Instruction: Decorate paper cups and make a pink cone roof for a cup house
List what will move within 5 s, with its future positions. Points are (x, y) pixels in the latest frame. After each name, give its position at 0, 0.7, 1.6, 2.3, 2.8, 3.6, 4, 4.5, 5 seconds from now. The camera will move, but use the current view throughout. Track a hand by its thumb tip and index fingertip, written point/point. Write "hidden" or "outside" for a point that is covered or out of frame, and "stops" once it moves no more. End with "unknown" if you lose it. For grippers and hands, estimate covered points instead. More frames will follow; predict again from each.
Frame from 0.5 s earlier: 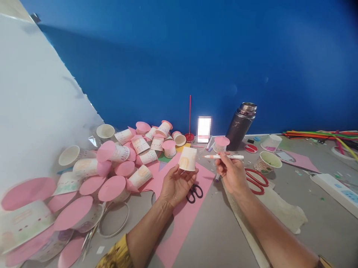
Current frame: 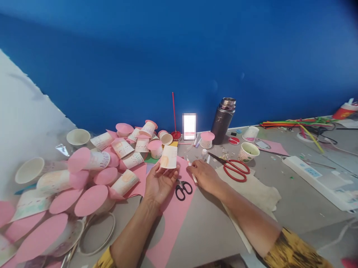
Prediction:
white paper cup with orange drawings: (169, 157) (190, 168) (174, 161) (173, 161) (176, 161) (178, 161) (177, 160) (189, 168) (194, 163)
white marker with purple end: (205, 170) (205, 170) (207, 165) (201, 161) (192, 173) (195, 172) (199, 169) (204, 154) (209, 152)
left hand: (162, 164)/(168, 160) (181, 168)/(188, 168) (160, 163)/(166, 158) (162, 164)/(168, 156) (166, 167)/(171, 160) (162, 165)/(174, 159) (160, 166)/(173, 161) (168, 166)/(187, 167) (173, 166)/(189, 166)
right hand: (196, 177)/(187, 173) (197, 157)/(195, 148) (213, 168)/(208, 171) (197, 161)/(200, 162) (189, 173)/(187, 172) (190, 171)/(189, 172) (194, 170)/(192, 171) (200, 157)/(199, 149) (203, 153)/(203, 148)

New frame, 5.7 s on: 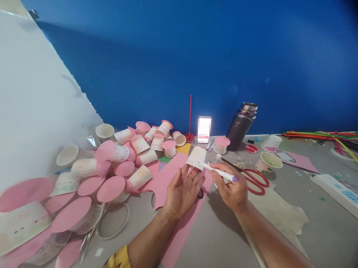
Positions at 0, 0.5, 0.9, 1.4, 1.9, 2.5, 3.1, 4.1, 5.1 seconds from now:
white paper cup with orange drawings: (196, 158) (198, 159) (197, 159) (197, 159) (198, 160) (200, 161) (203, 165) (199, 158) (200, 157)
white marker with purple end: (219, 172) (217, 174) (219, 171) (219, 172) (221, 172) (219, 176) (230, 161) (228, 172) (221, 176)
left hand: (181, 166)/(191, 160) (182, 166)/(193, 160) (180, 165)/(192, 159) (178, 165)/(191, 161) (176, 165)/(192, 163) (179, 164)/(194, 161) (179, 165)/(198, 164) (182, 165)/(194, 160) (180, 165)/(193, 162)
right hand: (213, 170)/(210, 169) (211, 172)/(208, 171) (213, 170)/(211, 169) (214, 170)/(212, 170) (216, 170)/(214, 172) (214, 174)/(211, 174) (226, 162)/(223, 155) (220, 170)/(216, 166) (215, 173)/(212, 170)

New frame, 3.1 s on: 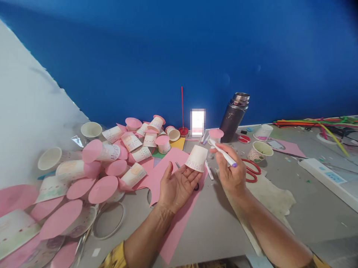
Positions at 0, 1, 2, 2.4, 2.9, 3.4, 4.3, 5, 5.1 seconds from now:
white paper cup with orange drawings: (197, 159) (192, 152) (193, 151) (194, 152) (192, 153) (190, 153) (193, 155) stops
white marker with purple end: (223, 153) (220, 164) (214, 168) (218, 163) (218, 167) (224, 162) (217, 166) (216, 166) (214, 166)
left hand: (173, 160)/(191, 158) (174, 161)/(187, 154) (173, 160)/(186, 156) (170, 160)/(186, 157) (171, 163)/(186, 158) (169, 161)/(184, 157) (173, 160)/(187, 159) (182, 166)/(193, 160) (183, 166)/(194, 160)
right hand: (218, 154)/(216, 147) (213, 163)/(208, 158) (208, 166)/(205, 163) (211, 162)/(208, 160) (210, 164)/(207, 164) (217, 160)/(213, 160) (210, 164)/(207, 165) (209, 163)/(206, 163) (208, 165)/(205, 166)

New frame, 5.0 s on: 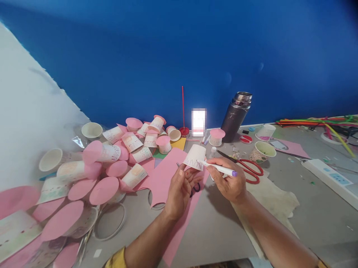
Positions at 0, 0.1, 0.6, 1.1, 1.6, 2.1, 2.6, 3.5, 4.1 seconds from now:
white paper cup with orange drawings: (195, 157) (194, 157) (192, 156) (182, 156) (189, 150) (192, 155) (181, 153) (179, 157) (182, 156)
white marker with purple end: (218, 168) (216, 168) (221, 163) (211, 165) (204, 169) (197, 176) (198, 173) (198, 163) (200, 157)
left hand: (183, 168)/(194, 161) (184, 168)/(196, 161) (181, 164)/(190, 162) (169, 159)/(173, 161) (193, 179)/(192, 155) (195, 187)/(197, 161) (185, 180)/(185, 158) (189, 181)/(185, 165) (194, 182)/(188, 162)
right hand: (211, 165)/(208, 165) (210, 166)/(206, 168) (214, 162)/(210, 163) (214, 173)/(205, 162) (206, 180)/(200, 174) (207, 154)/(207, 147) (200, 183)/(199, 174) (200, 172)/(194, 162) (196, 159)/(193, 158)

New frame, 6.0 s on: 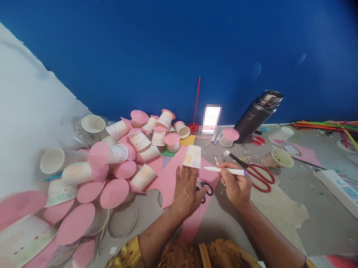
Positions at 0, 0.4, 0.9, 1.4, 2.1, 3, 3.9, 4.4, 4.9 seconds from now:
white paper cup with orange drawings: (192, 157) (193, 155) (206, 170) (208, 171) (197, 162) (190, 157) (183, 163) (186, 166) (184, 166)
white marker with purple end: (225, 170) (235, 167) (229, 160) (230, 162) (234, 161) (198, 179) stops
left hand: (206, 186)/(198, 165) (206, 185)/(194, 158) (184, 166)/(198, 171) (185, 166)/(204, 169) (175, 161)/(192, 160) (169, 159)/(181, 156) (170, 159)/(178, 156) (176, 161)/(182, 157) (175, 160)/(181, 155)
right hand: (223, 169)/(217, 170) (234, 165)/(226, 163) (222, 164)/(221, 152) (221, 164)/(221, 154) (227, 161)/(225, 155) (219, 175)/(208, 167) (221, 173)/(219, 166) (214, 135)/(214, 139) (194, 108)/(194, 113)

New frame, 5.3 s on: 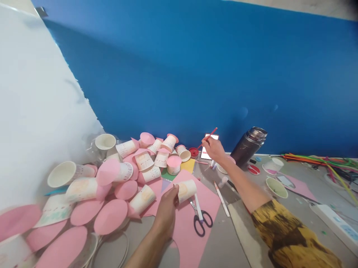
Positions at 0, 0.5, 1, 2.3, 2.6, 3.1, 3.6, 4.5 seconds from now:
white paper cup with orange drawings: (186, 191) (188, 192) (188, 192) (186, 180) (185, 179) (186, 179) (186, 179) (189, 183)
long red paintbrush: (207, 138) (212, 139) (208, 137) (253, 192) (253, 193) (252, 194) (253, 193) (255, 195)
left hand: (181, 183)/(183, 190) (181, 183)/(184, 191) (182, 182)/(187, 184) (198, 210)/(198, 190) (198, 206)/(197, 191) (197, 205)/(196, 193) (198, 206)/(197, 193) (202, 214)/(202, 199)
right hand: (204, 140)/(202, 142) (206, 142)/(203, 145) (205, 140)/(203, 142) (248, 188)/(243, 188) (244, 190)/(240, 190) (241, 191)/(237, 190) (242, 189)/(239, 190) (241, 192)/(237, 191)

